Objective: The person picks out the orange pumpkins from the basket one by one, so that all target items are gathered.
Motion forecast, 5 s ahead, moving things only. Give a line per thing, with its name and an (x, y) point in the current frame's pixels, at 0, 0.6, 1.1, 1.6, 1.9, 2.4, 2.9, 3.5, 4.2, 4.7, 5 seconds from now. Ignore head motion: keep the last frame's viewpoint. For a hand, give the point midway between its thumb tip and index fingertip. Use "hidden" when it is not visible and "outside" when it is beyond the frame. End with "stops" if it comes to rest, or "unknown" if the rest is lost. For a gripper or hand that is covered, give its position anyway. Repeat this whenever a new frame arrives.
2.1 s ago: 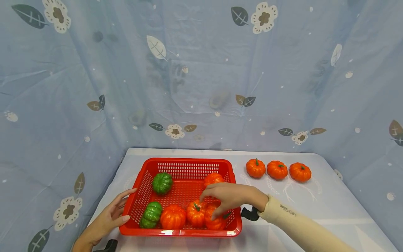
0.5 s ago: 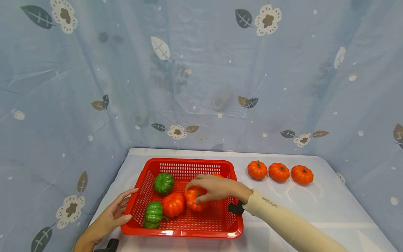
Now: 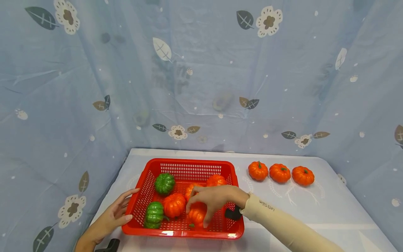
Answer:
small orange pumpkin: (198, 214) (199, 217) (200, 209) (207, 195) (213, 188) (228, 184) (244, 182) (260, 183) (268, 190) stops
right hand: (192, 220) (196, 222) (195, 213) (202, 195) (209, 188) (225, 184) (241, 182) (258, 183) (267, 189) stops

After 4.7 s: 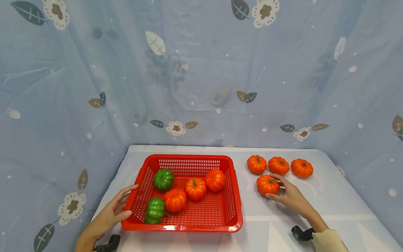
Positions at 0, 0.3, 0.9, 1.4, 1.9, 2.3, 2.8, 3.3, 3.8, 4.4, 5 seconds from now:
right hand: (267, 185) (265, 184) (268, 178) (261, 168) (238, 164) (222, 165) (200, 172) (188, 183) (189, 189) (190, 192) (188, 187)

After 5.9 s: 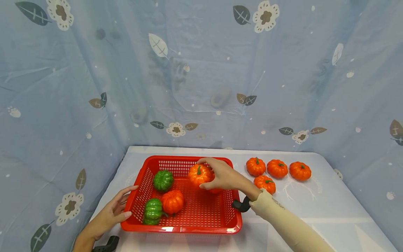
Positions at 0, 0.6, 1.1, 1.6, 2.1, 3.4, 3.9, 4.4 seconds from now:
small orange pumpkin: (200, 176) (214, 172) (229, 170) (245, 171) (260, 174) (289, 184) (289, 188) (288, 188)
right hand: (196, 175) (210, 172) (226, 170) (243, 170) (259, 171) (290, 182) (289, 185) (289, 185)

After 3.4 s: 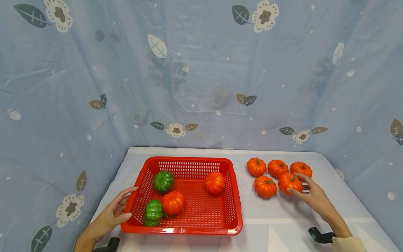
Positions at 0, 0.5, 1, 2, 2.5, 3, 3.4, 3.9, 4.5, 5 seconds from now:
small orange pumpkin: (173, 203) (173, 203) (173, 203) (173, 203) (173, 203) (173, 203) (173, 203) (173, 203) (173, 203) (181, 197)
right hand: (291, 182) (290, 186) (290, 186) (267, 165) (235, 164) (205, 170) (183, 181) (167, 198) (165, 207) (175, 198)

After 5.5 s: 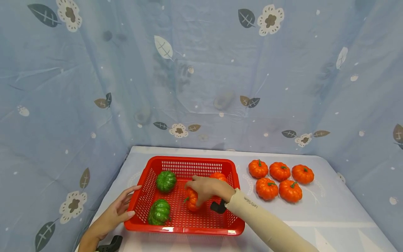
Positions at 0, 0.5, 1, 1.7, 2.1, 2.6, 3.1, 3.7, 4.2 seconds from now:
small orange pumpkin: (195, 200) (194, 197) (196, 186) (211, 178) (221, 177) (235, 178) (253, 180) (280, 183) (301, 187)
right hand: (188, 200) (187, 198) (191, 185) (207, 177) (217, 176) (232, 178) (251, 179) (278, 182) (301, 185)

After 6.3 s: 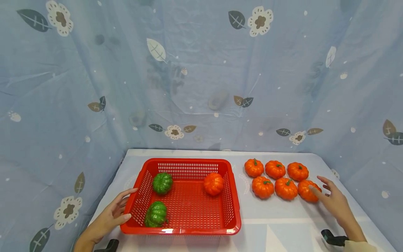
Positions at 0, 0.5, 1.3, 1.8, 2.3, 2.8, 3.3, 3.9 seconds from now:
small orange pumpkin: (213, 184) (213, 184) (213, 184) (213, 184) (213, 184) (213, 184) (213, 184) (206, 189)
right hand: (314, 181) (296, 168) (250, 163) (225, 169) (208, 177) (205, 184) (207, 186) (200, 189)

